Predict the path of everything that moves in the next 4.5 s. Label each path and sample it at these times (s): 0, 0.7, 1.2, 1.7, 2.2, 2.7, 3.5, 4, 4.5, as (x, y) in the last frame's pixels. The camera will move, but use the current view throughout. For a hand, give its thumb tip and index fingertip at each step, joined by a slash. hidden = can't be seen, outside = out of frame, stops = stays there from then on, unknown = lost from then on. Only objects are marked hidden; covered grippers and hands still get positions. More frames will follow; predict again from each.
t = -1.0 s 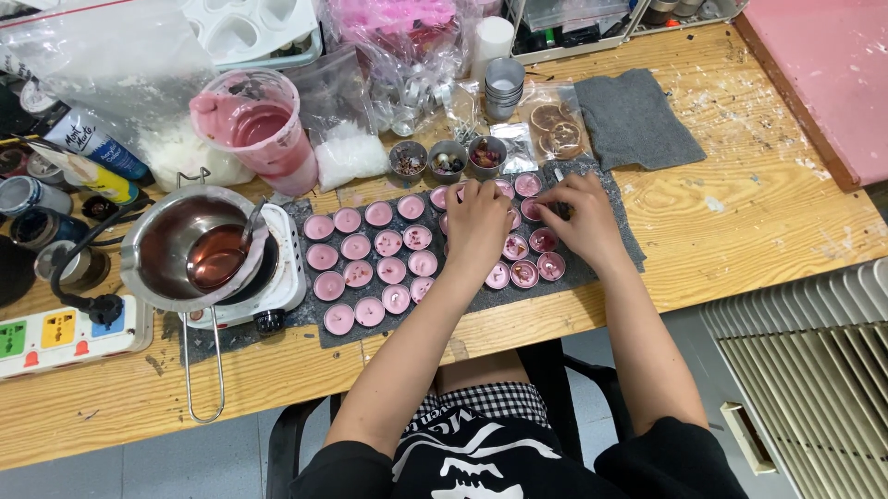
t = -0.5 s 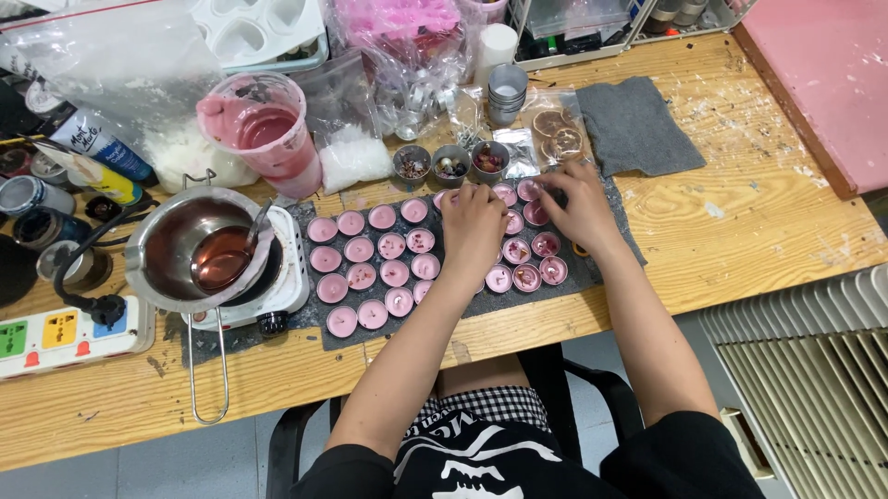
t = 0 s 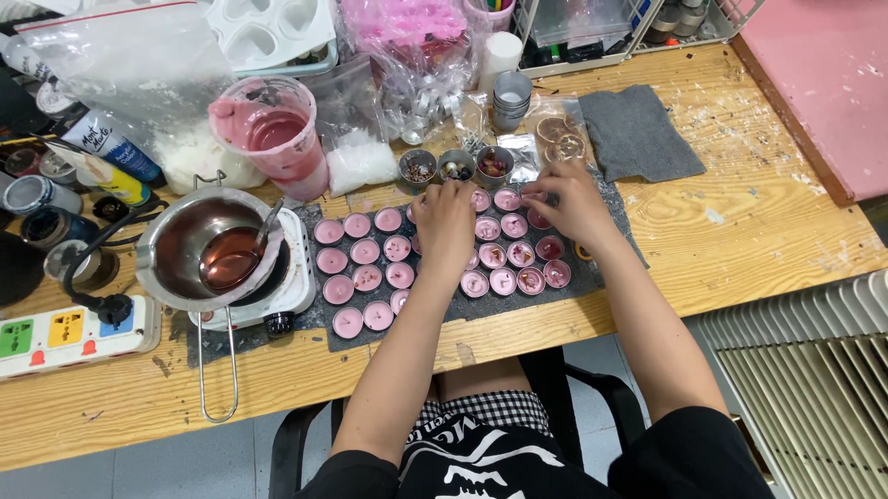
left hand: (471, 207)/(472, 188) (451, 214)/(458, 201) (456, 237)/(462, 222) (479, 259)/(472, 255) (469, 250)/(465, 244) (420, 299)/(410, 276) (395, 322)/(376, 299) (382, 333)/(343, 311) (375, 324)/(325, 303)
right hand: (526, 205)/(525, 194) (519, 222)/(513, 208) (502, 261)/(498, 250) (510, 278)/(508, 263) (516, 280)/(513, 271) (477, 292)/(482, 269) (430, 301)/(448, 280) (426, 309)/(448, 274) (383, 319)/(391, 295)

